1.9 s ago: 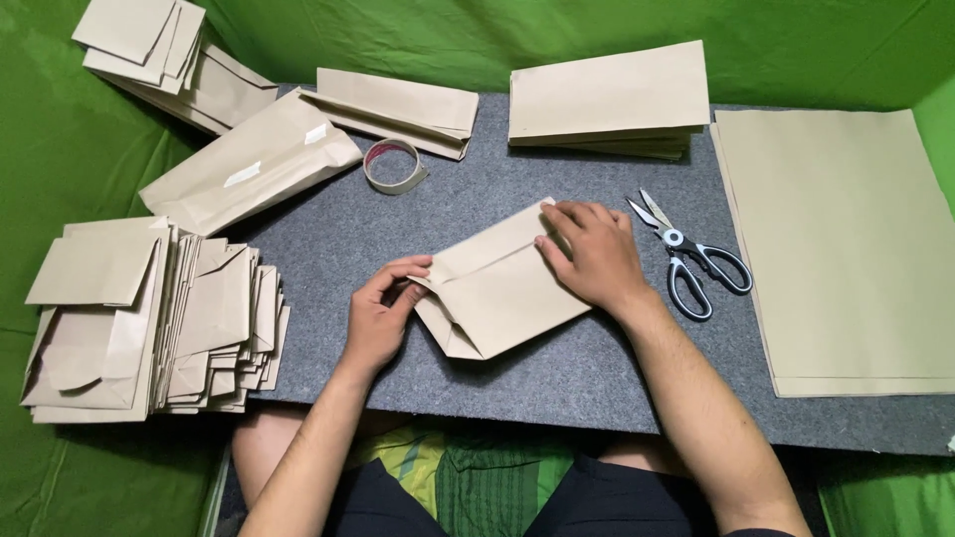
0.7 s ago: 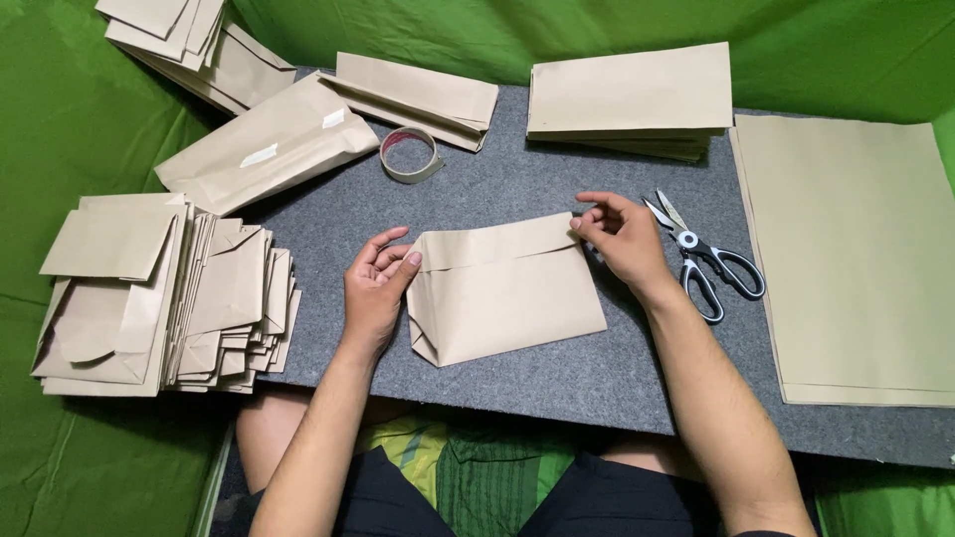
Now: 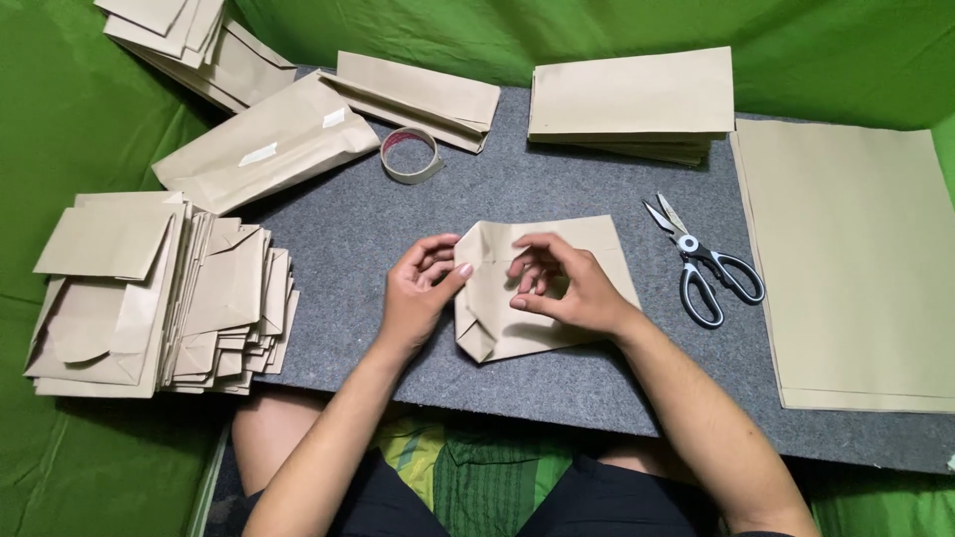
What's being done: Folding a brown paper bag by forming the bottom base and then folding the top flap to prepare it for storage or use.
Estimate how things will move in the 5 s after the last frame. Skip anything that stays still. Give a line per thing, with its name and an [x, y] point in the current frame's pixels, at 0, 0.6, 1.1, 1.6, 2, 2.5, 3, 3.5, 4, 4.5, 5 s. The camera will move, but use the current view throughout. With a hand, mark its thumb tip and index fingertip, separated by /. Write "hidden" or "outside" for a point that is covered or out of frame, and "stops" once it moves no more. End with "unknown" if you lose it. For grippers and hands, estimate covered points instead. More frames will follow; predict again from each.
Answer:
brown paper bag: [543, 288] [582, 260] [579, 263] [569, 254] [569, 256] [573, 257] [581, 254] [571, 258] [569, 259] [576, 281] [569, 281]
left hand: [470, 268]/[455, 235] [501, 228]/[507, 212] [511, 248]/[494, 212] [489, 227]/[487, 200] [488, 236]/[481, 195] [519, 250]/[512, 219] [502, 234]/[511, 227] [493, 230]/[496, 231] [493, 232]/[498, 237] [481, 227]/[486, 236] [490, 231]/[496, 233]
right hand: [513, 302]/[514, 248] [542, 255]/[525, 224] [545, 260]/[546, 222] [565, 239]/[555, 219] [569, 250]/[562, 207] [551, 260]/[546, 210] [535, 284]/[528, 237] [520, 298]/[506, 256] [529, 261]/[530, 226] [564, 236]/[554, 218] [581, 221]/[572, 212]

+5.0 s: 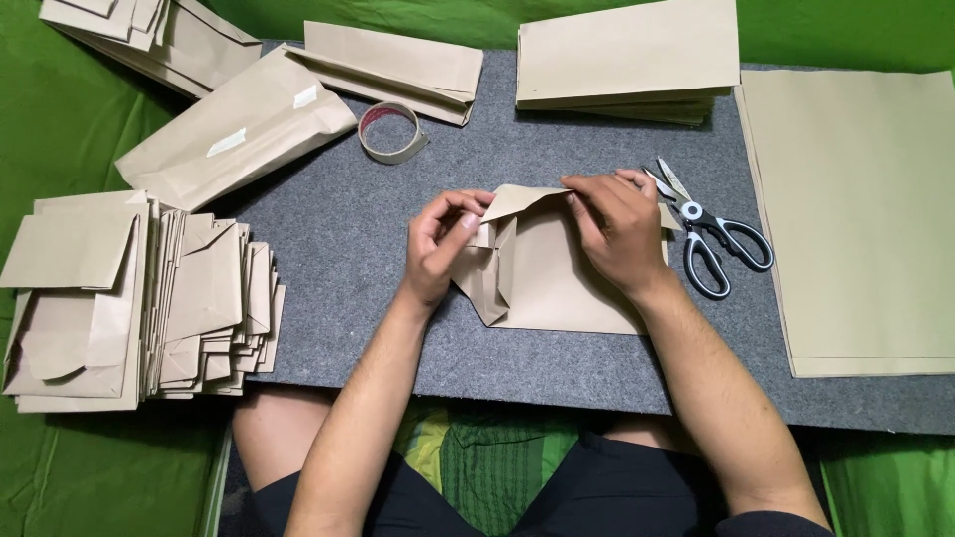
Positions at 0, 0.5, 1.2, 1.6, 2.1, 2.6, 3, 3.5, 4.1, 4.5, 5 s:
left hand: [474, 214]/[481, 214] [489, 236]/[499, 218] [492, 222]/[482, 192] [503, 232]/[492, 202] [474, 210]/[477, 193] [472, 210]/[475, 193] [485, 217]/[476, 192] [487, 209]/[491, 217] [496, 219]/[494, 214] [476, 209]/[498, 211] [503, 223]/[480, 189]
right hand: [573, 194]/[562, 185] [577, 188]/[568, 180] [544, 222]/[537, 188] [529, 250]/[508, 237] [548, 231]/[542, 242] [554, 232]/[535, 238] [545, 232]/[532, 237] [535, 242]/[530, 231] [534, 247]/[523, 213] [529, 254]/[526, 192] [525, 263]/[529, 181]

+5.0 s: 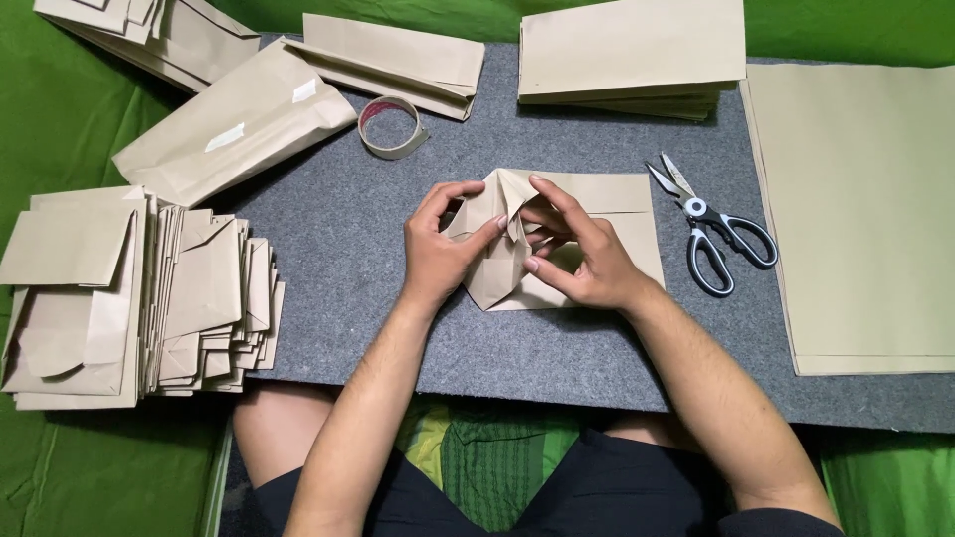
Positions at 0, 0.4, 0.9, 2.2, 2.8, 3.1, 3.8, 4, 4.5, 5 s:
brown paper bag: [558, 240] [561, 242] [563, 241] [587, 251] stops
left hand: [506, 219]/[483, 185] [510, 220]/[476, 178] [495, 214]/[473, 180] [494, 223]/[501, 202] [504, 241]/[515, 225] [516, 249]/[513, 213] [522, 252]/[513, 207] stops
right hand: [528, 259]/[532, 176] [532, 236]/[547, 166] [527, 241]/[543, 174] [537, 214]/[533, 214] [539, 223]/[528, 219] [539, 229]/[522, 211] stops

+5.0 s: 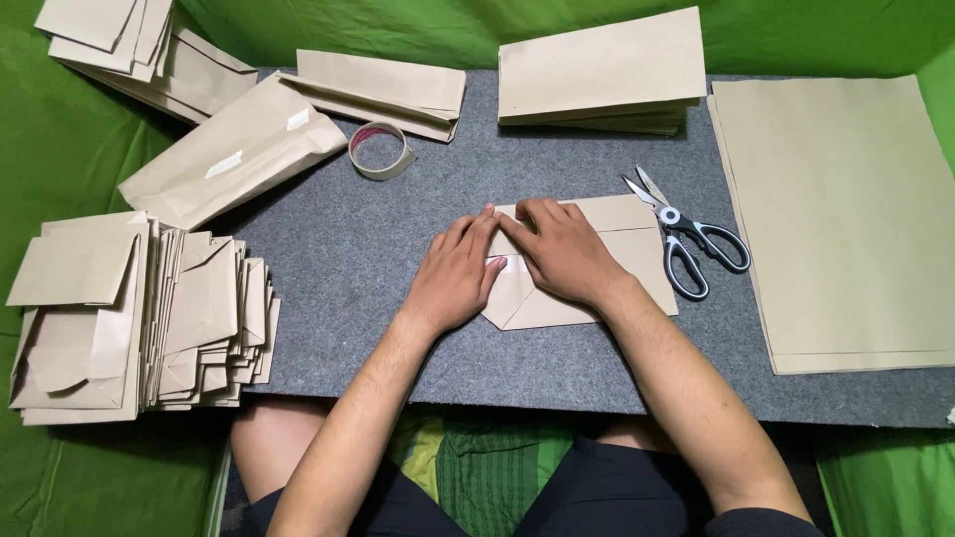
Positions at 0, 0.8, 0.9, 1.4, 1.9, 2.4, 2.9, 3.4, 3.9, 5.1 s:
right hand: [520, 243]/[504, 226] [535, 236]/[513, 226] [542, 239]/[518, 234] [545, 239]/[515, 225] [561, 244]/[532, 249] [514, 246]/[502, 220] [530, 260]/[524, 249] [517, 253]/[527, 243] [522, 257]/[505, 240] [544, 254]/[504, 227]

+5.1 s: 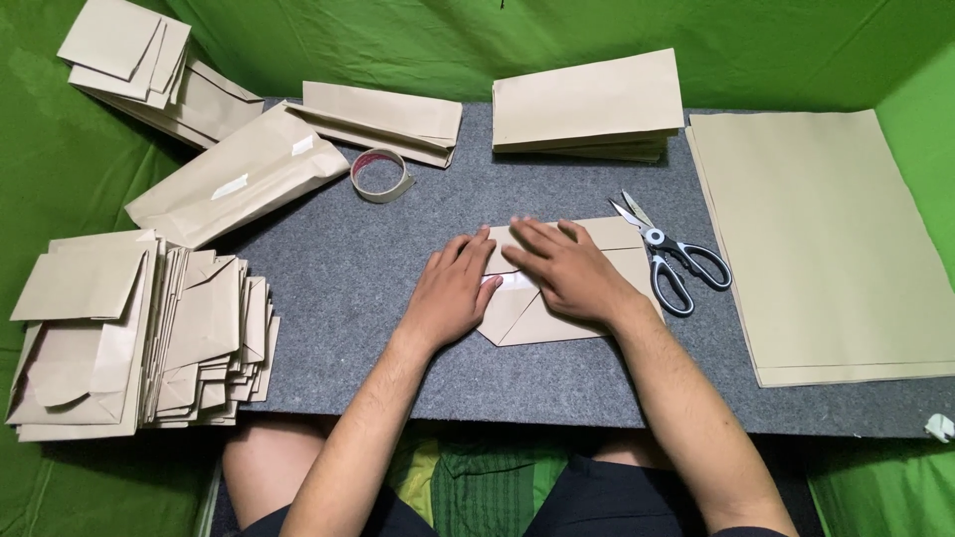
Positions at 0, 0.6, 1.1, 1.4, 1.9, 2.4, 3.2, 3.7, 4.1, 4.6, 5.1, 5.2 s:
left hand: [500, 281]/[493, 245] [500, 279]/[493, 244] [500, 279]/[492, 243] [501, 280]/[492, 243] [500, 280]/[493, 243] [499, 279]/[492, 244] [498, 279]/[493, 244] [500, 279]/[485, 240] [484, 296]/[465, 250] [479, 303]/[460, 256] [498, 294]/[475, 241] [488, 296]/[469, 247]
right hand: [537, 273]/[498, 248] [520, 278]/[519, 271] [512, 279]/[526, 277] [508, 282]/[507, 265] [518, 277]/[521, 268] [525, 276]/[529, 271] [506, 265]/[506, 256] [508, 267]/[487, 246] [493, 280]/[480, 251] [489, 311]/[482, 251] stops

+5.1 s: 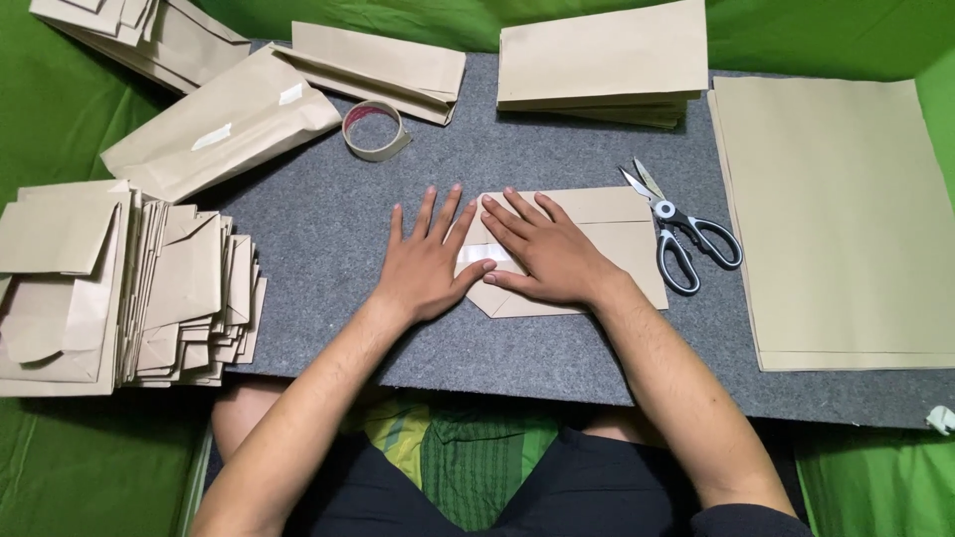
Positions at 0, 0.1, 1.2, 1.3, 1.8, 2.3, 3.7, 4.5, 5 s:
left hand: [495, 263]/[474, 206] [484, 264]/[467, 212] [499, 306]/[452, 224] [500, 308]/[450, 225] [501, 310]/[452, 224] [502, 310]/[451, 222] [498, 259]/[498, 213] [500, 258]/[491, 211] [503, 261]/[495, 204]
right hand: [486, 281]/[481, 217] [484, 282]/[480, 216] [501, 274]/[485, 229] [498, 298]/[483, 228] [507, 287]/[486, 226] [516, 276]/[496, 211] [525, 269]/[513, 224] [502, 258]/[490, 199] [495, 262]/[487, 197]

